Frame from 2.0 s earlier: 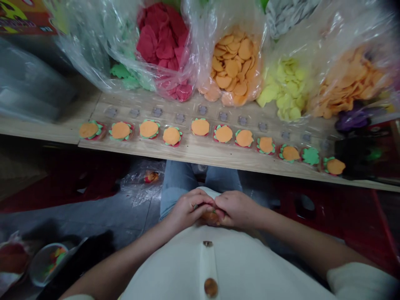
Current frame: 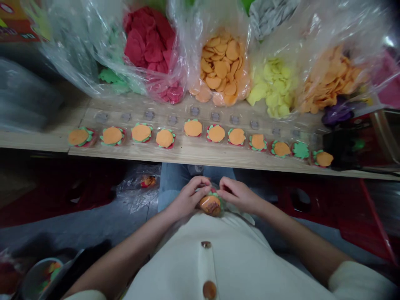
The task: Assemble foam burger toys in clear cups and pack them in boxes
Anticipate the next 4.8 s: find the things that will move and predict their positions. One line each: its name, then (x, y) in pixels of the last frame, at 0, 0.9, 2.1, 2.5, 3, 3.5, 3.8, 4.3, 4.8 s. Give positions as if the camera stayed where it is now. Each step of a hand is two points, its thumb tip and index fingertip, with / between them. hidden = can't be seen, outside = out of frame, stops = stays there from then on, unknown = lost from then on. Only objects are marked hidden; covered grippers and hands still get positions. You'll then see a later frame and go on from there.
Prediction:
foam burger toy in clear cup: (211, 203) (205, 178) (208, 218) (207, 214) (204, 215) (205, 156) (212, 158) (205, 157) (206, 178)
left hand: (210, 191)/(212, 191) (208, 184)/(200, 162) (211, 210)/(215, 209) (212, 207)/(212, 204) (208, 204)/(207, 205) (206, 164)/(193, 143) (201, 154)/(201, 135) (198, 154)/(195, 137) (196, 165)/(196, 160)
right hand: (219, 196)/(223, 199) (221, 165)/(221, 162) (215, 216)/(216, 216) (218, 211)/(219, 211) (211, 211)/(214, 213) (219, 155)/(213, 146) (221, 141)/(208, 153) (215, 144)/(202, 154) (212, 160)/(211, 157)

